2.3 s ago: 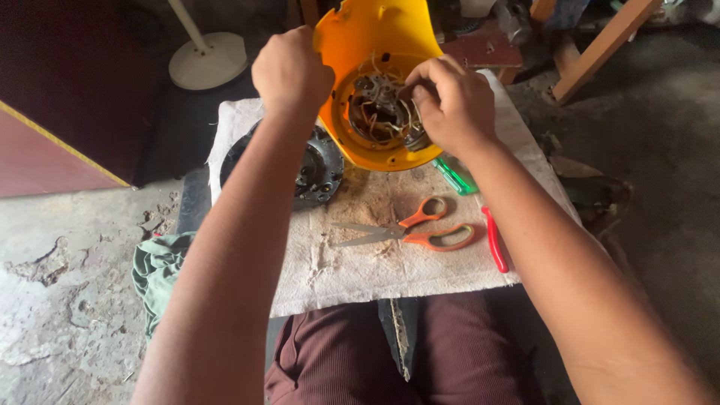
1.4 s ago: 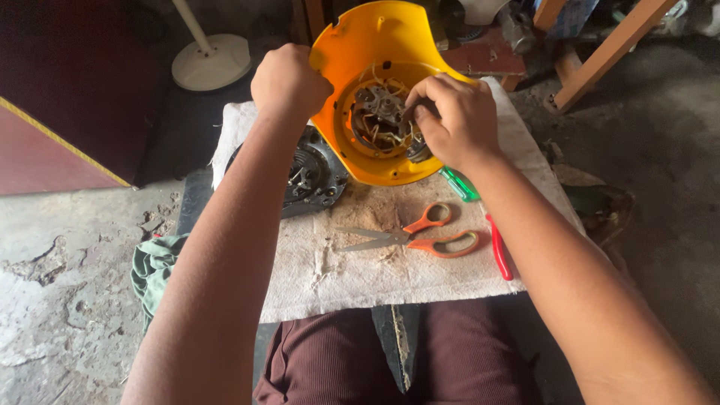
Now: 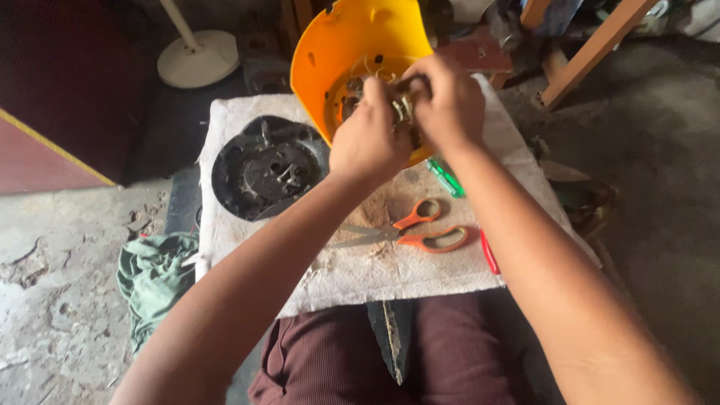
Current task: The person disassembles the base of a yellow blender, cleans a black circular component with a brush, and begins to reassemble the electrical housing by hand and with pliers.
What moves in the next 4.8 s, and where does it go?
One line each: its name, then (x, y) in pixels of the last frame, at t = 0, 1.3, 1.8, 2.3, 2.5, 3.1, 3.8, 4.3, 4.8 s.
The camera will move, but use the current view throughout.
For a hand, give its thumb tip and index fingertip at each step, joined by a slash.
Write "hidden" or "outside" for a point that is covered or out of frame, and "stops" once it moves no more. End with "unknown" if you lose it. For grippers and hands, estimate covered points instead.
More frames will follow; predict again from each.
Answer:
yellow blender housing: (362, 70) (387, 66) (382, 65) (377, 76) stops
small black knob: hidden (419, 133) (414, 180) (409, 192) stops
round dark rotary switch with wires: (402, 106) hidden (398, 81) (399, 85) (401, 80) (408, 68) (401, 57) (407, 74) (403, 79)
left hand: (398, 120)/(383, 89) (417, 108)/(417, 100) (405, 87)/(402, 81) (402, 65)/(397, 58) (404, 64)/(404, 54) (406, 89)/(413, 52) (400, 66)/(400, 33) (400, 97)/(409, 55) (399, 104)/(406, 59)
right hand: (416, 81)/(414, 73) (425, 130)/(427, 142) (404, 184)/(421, 185) (417, 87)/(422, 81) (416, 83)/(424, 77) (445, 69)/(439, 72) (426, 100)/(427, 83) (424, 89)/(427, 77) (421, 93)/(424, 79)

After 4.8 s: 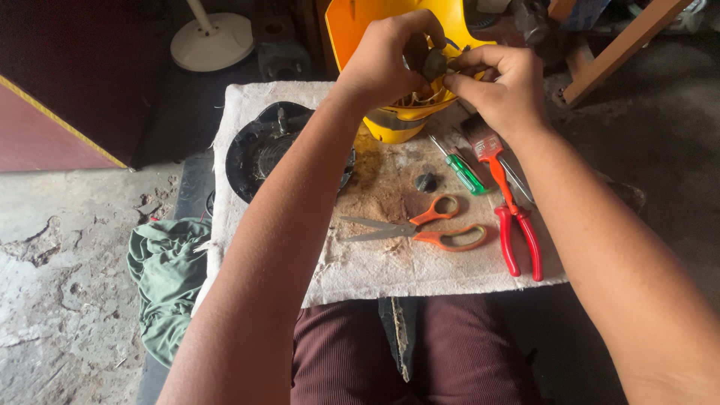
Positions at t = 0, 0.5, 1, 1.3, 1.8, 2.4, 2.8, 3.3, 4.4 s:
round dark rotary switch with wires: (433, 64) (436, 64) (439, 59) (441, 55) (441, 54) (439, 50) (433, 49) (432, 48) (434, 56)
left hand: (427, 91)/(438, 42) (426, 90)/(438, 43) (435, 77)/(444, 35) (432, 75)/(444, 32) (433, 75)/(443, 34) (432, 67)/(440, 30) (428, 67)/(436, 25) (428, 65)/(439, 25) (424, 66)/(435, 32)
right hand: (451, 80)/(455, 65) (450, 72)/(457, 63) (454, 73)/(460, 61) (461, 59)/(460, 56) (454, 69)/(462, 56) (455, 54)/(457, 54) (455, 64)/(459, 53) (447, 49)/(454, 48) (452, 65)/(458, 58)

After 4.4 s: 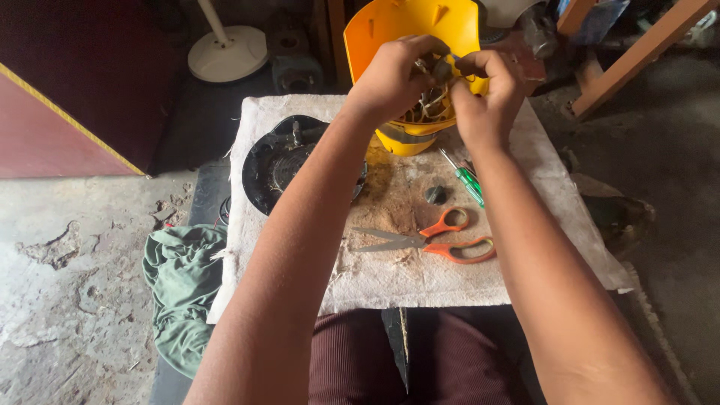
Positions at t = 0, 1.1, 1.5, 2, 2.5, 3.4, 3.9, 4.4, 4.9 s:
round dark rotary switch with wires: (442, 70) (430, 55) (431, 56) (426, 52) (422, 49) (423, 57) stops
left hand: (433, 79)/(443, 48) (425, 59)/(430, 33) (427, 63)/(430, 32) (424, 50)/(427, 30) (428, 58)/(425, 34) (425, 80)/(428, 37) stops
right hand: (460, 78)/(465, 72) (445, 81)/(451, 71) (445, 86)/(450, 75) (455, 86)/(454, 73) (432, 38)/(440, 39) (436, 56)/(439, 48) (437, 56)/(438, 48) (435, 50)/(438, 46) (440, 52)/(442, 42)

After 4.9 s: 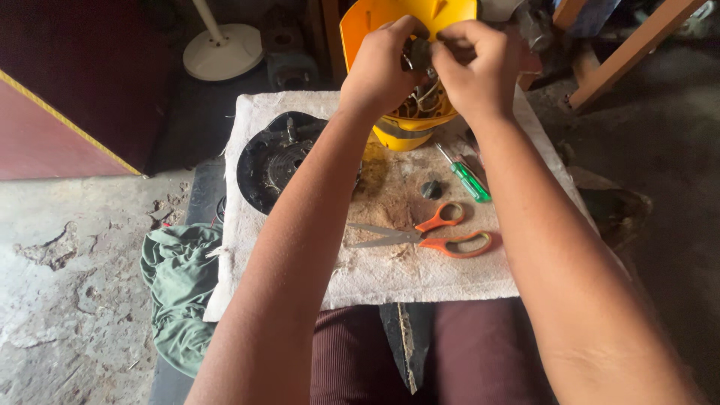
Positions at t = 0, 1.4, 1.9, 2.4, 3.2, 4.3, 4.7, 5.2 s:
round dark rotary switch with wires: (419, 54) (419, 48) (418, 49) (419, 49) (420, 64) (432, 98) stops
left hand: (424, 77)/(421, 32) (427, 70)/(420, 26) (426, 71)/(418, 29) (425, 71)/(422, 27) (420, 73)/(442, 51) (429, 106)/(442, 96) (422, 107)/(441, 101) (442, 133)/(440, 98)
right hand: (435, 47)/(437, 37) (435, 46)/(440, 29) (436, 41)/(443, 30) (435, 41)/(440, 37) (454, 35)/(461, 23) (453, 38)/(460, 29) stops

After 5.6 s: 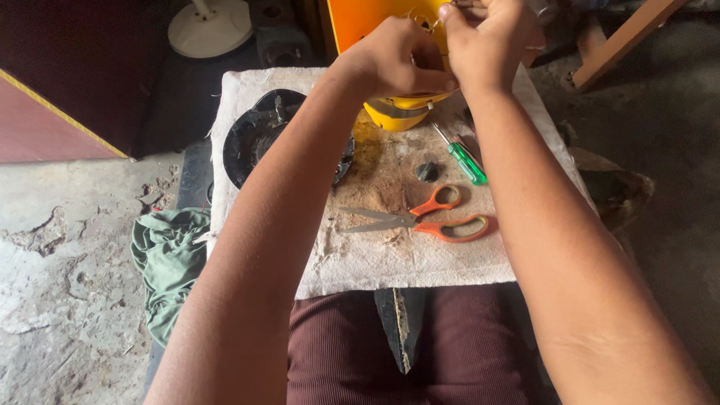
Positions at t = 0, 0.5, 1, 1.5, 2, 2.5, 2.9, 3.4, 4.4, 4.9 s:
right hand: (442, 6)/outside outside (440, 112)/(451, 100) (432, 102)/(440, 96) (433, 99)/(438, 100) (428, 101)/(437, 99) (431, 98)/(435, 97) (428, 101)/(439, 98) (427, 99)/(427, 105) (427, 98)/(430, 102)

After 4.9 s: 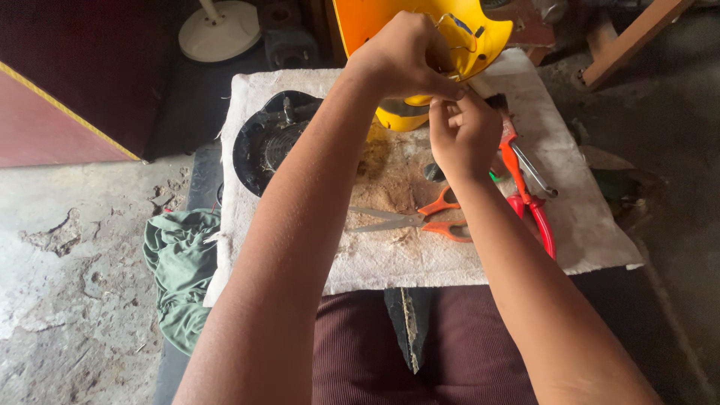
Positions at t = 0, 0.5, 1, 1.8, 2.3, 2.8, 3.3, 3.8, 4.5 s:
right hand: (435, 96)/(438, 100) (444, 94)/(435, 106) (452, 91)/(438, 102) (446, 87)/(436, 103) (443, 90)/(441, 94) (441, 95)/(441, 100) (443, 94)/(436, 106) (448, 95)/(434, 109) (449, 91)/(439, 105)

